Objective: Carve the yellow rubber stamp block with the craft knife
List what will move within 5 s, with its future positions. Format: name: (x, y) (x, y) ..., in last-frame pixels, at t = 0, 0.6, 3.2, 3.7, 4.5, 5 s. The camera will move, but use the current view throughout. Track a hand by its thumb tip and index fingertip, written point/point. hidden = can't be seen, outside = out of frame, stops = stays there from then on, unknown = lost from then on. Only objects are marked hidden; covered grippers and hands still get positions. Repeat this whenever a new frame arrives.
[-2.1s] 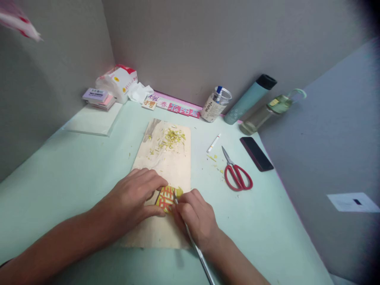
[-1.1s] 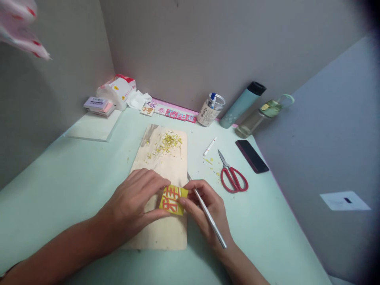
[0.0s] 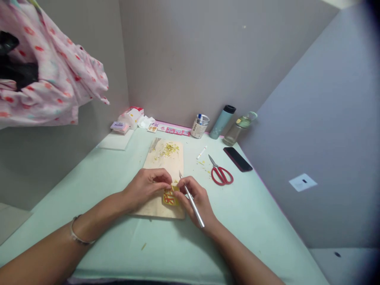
yellow rubber stamp block: (170, 196) (171, 193) (178, 185) (178, 185) (168, 188) (165, 182)
silver craft knife: (192, 200) (194, 194) (202, 189) (201, 188) (191, 191) (198, 181)
left hand: (171, 184)/(171, 187) (169, 181)/(173, 179) unknown
right hand: (176, 192)/(180, 192) (175, 188)/(182, 186) (183, 182)/(189, 180) (183, 183)/(189, 180) (175, 186)/(180, 183) (186, 174)/(183, 174)

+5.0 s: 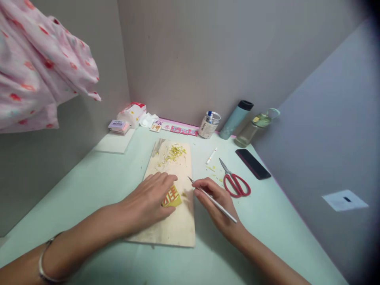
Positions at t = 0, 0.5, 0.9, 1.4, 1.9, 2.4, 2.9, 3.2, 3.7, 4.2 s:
silver craft knife: (213, 200) (200, 210) (202, 198) (199, 199) (200, 202) (199, 200) (199, 199) (199, 199) (199, 201) (197, 197)
right hand: (196, 190)/(192, 190) (202, 200)/(189, 193) (199, 198)/(192, 186) (198, 201)/(189, 196) (200, 203)/(187, 197) (198, 202)/(186, 196) (200, 202)/(188, 195) (197, 202)/(186, 195) (193, 197)/(184, 196) (196, 207)/(185, 195)

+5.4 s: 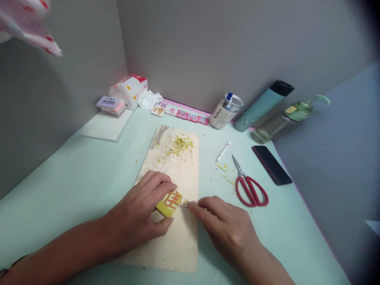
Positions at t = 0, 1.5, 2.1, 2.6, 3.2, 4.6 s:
left hand: (163, 209)/(178, 193) (167, 210)/(178, 191) (167, 211)/(178, 191) (167, 211)/(178, 190) (167, 213)/(178, 191) (169, 215)/(179, 191)
right hand: (202, 212)/(190, 206) (199, 221)/(187, 210) (199, 209)/(186, 210) (195, 210)/(181, 209) (199, 219)/(187, 209) (203, 218)/(189, 205)

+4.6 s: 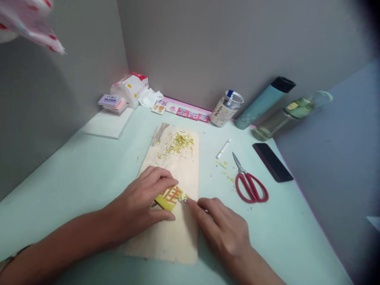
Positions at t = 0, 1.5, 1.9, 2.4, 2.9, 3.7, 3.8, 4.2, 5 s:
silver craft knife: (205, 211) (197, 199) (201, 205) (203, 220) (201, 217) stops
left hand: (169, 210)/(179, 186) (168, 192)/(170, 200) (164, 187)/(163, 193) (157, 209)/(176, 183) (161, 209)/(176, 185) (161, 211)/(176, 187) stops
right hand: (203, 212)/(189, 199) (181, 200)/(179, 190) (188, 198)/(181, 195) (198, 215)/(185, 209) (199, 217)/(184, 209) (202, 217)/(184, 212) (202, 217)/(184, 213) (202, 215)/(184, 212) (201, 213)/(184, 211)

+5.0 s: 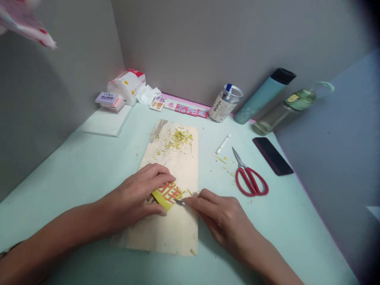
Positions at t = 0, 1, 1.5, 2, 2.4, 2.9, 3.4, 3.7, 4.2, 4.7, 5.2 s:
silver craft knife: (199, 211) (201, 210) (200, 210) (203, 213) (202, 209) (200, 209) (201, 209) (201, 212) (201, 212) (203, 218) (204, 212)
right hand: (200, 207)/(184, 205) (196, 206)/(181, 207) (198, 208)/(181, 208) (194, 211)/(180, 208) (195, 205)/(183, 202) (196, 205)/(183, 203) (196, 205)/(183, 204) (194, 207)/(181, 206) (194, 207)/(181, 206) (190, 217)/(176, 218) (196, 208)/(181, 206)

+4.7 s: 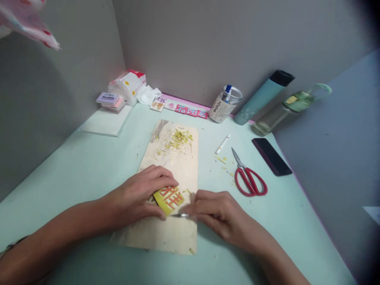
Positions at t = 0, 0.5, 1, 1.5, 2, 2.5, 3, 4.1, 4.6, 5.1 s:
right hand: (190, 216)/(176, 217) (196, 207)/(181, 206) (196, 209)/(184, 207) (204, 214)/(189, 213) (199, 207)/(188, 207) (201, 208)/(188, 210) (200, 212)/(187, 213) (181, 206)/(189, 219) (182, 208)/(191, 219) (184, 209)/(193, 220)

